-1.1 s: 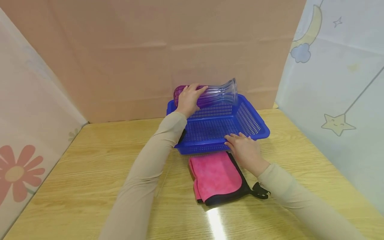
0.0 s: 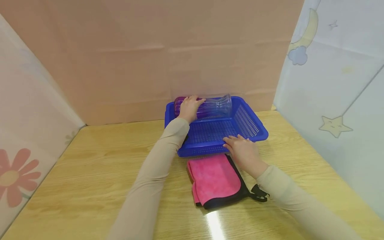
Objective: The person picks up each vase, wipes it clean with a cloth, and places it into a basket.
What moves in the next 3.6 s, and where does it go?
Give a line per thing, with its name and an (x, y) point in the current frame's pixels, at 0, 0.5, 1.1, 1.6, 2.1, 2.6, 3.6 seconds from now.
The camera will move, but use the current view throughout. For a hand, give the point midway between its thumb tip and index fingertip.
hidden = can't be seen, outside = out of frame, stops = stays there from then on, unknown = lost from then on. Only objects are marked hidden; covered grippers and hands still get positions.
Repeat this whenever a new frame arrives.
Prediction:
purple and clear glass vase: hidden (203, 110) (203, 113) (204, 115) (204, 116) stops

